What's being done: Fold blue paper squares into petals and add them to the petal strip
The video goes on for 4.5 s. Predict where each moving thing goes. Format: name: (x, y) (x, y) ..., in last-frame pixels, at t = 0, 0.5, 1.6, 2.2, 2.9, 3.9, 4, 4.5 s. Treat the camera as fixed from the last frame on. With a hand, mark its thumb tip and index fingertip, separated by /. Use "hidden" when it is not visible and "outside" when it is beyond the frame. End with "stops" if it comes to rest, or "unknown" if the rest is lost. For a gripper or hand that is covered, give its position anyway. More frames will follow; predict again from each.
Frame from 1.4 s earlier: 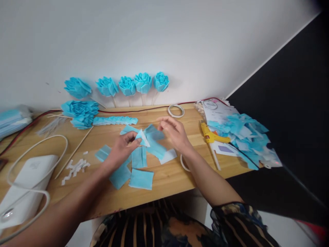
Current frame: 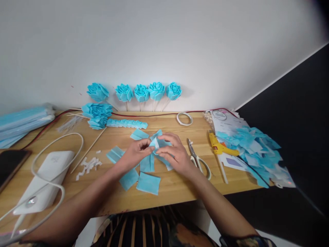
folded blue paper petal: (155, 144) (154, 144) (156, 145) (156, 145) (156, 145) (157, 152) stops
left hand: (156, 147)/(152, 151) (156, 147)/(151, 152) (158, 148)/(153, 152) (158, 149)/(155, 154) (159, 150)/(155, 152) (158, 155)/(155, 158) stops
right hand: (160, 153)/(156, 154) (159, 150)/(159, 151) (160, 148)/(160, 141) (161, 150)/(161, 142) (161, 150)/(160, 142) (161, 150)/(161, 149) (162, 150)/(160, 150) (165, 152)/(157, 153)

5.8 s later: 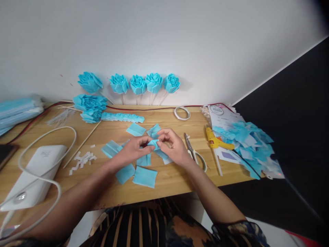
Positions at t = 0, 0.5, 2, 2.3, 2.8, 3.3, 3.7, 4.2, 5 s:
folded blue paper petal: (154, 143) (154, 144) (151, 141) (154, 144) (155, 144) (156, 148) (157, 152) (154, 148) (154, 147)
left hand: (156, 147)/(153, 149) (153, 140)/(149, 145) (155, 143)/(151, 145) (159, 147)/(153, 147) (160, 149)/(153, 149) (159, 150)/(153, 153) (159, 153)/(154, 155) (156, 150)/(151, 153) (156, 148)/(151, 152)
right hand: (158, 143)/(157, 135) (157, 143)/(157, 135) (198, 132)/(193, 129) (195, 139)/(192, 139) (193, 137)/(191, 139) (190, 144)/(185, 143) (166, 154)/(161, 154) (160, 152)/(155, 153) (160, 150)/(156, 151)

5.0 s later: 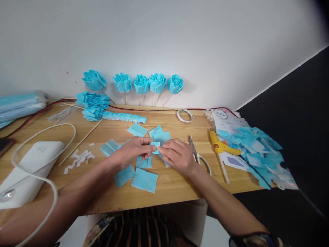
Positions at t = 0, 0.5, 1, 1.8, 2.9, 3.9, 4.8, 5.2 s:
folded blue paper petal: (156, 147) (156, 144) (156, 147) (156, 136) stops
left hand: (158, 148)/(152, 152) (158, 144)/(154, 148) (155, 145)/(152, 151) (158, 142)/(152, 146) (155, 137)/(151, 143) (156, 141)/(149, 147) stops
right hand: (162, 150)/(158, 151) (164, 147)/(159, 149) (164, 145)/(159, 133) (159, 140)/(157, 125) (161, 141)/(157, 126) (201, 146)/(197, 144) (196, 144)/(193, 145) (198, 144)/(196, 146)

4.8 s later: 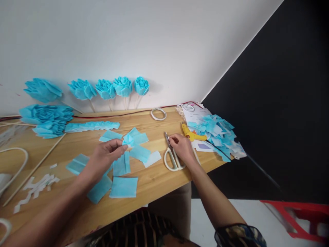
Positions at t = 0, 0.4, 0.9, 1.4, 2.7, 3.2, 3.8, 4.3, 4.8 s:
right hand: (171, 139)/(169, 140) (172, 138)/(171, 140) (174, 136)/(172, 137) (140, 151)/(133, 151) (144, 143)/(133, 141) (129, 143)/(125, 128) (132, 140)/(126, 131) (132, 140)/(129, 129) (135, 136)/(128, 129)

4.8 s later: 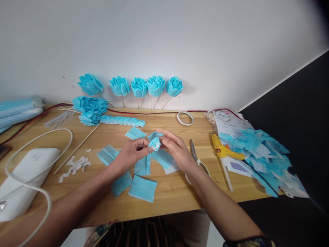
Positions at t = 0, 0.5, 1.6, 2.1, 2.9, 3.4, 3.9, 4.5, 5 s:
left hand: (155, 147)/(149, 152) (157, 148)/(152, 150) (154, 144)/(151, 145) (150, 141)/(147, 148) (152, 145)/(149, 149) (152, 143)/(147, 148) (153, 146)/(149, 149) stops
right hand: (162, 140)/(156, 130) (159, 143)/(157, 130) (156, 148)/(154, 131) (155, 149)/(151, 132) (159, 142)/(155, 131) (161, 142)/(160, 143) (155, 147)/(155, 149) stops

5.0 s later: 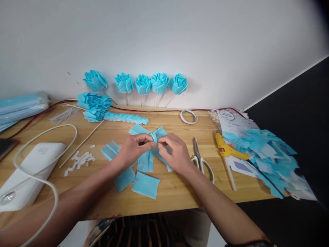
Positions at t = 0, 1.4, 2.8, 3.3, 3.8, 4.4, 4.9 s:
folded blue paper petal: (154, 138) (158, 139) (158, 135) (156, 137) (155, 137) (152, 143) (151, 145)
left hand: (157, 143)/(153, 148) (158, 143)/(153, 147) (151, 135)/(149, 141) (154, 142)/(154, 145) (153, 143)/(155, 145) (157, 143)/(152, 146) (157, 142)/(150, 145)
right hand: (160, 144)/(159, 148) (159, 145)/(157, 128) (160, 141)/(162, 146) (158, 143)/(161, 147) (158, 143)/(160, 147) (156, 148)/(160, 152) (157, 145)/(155, 141)

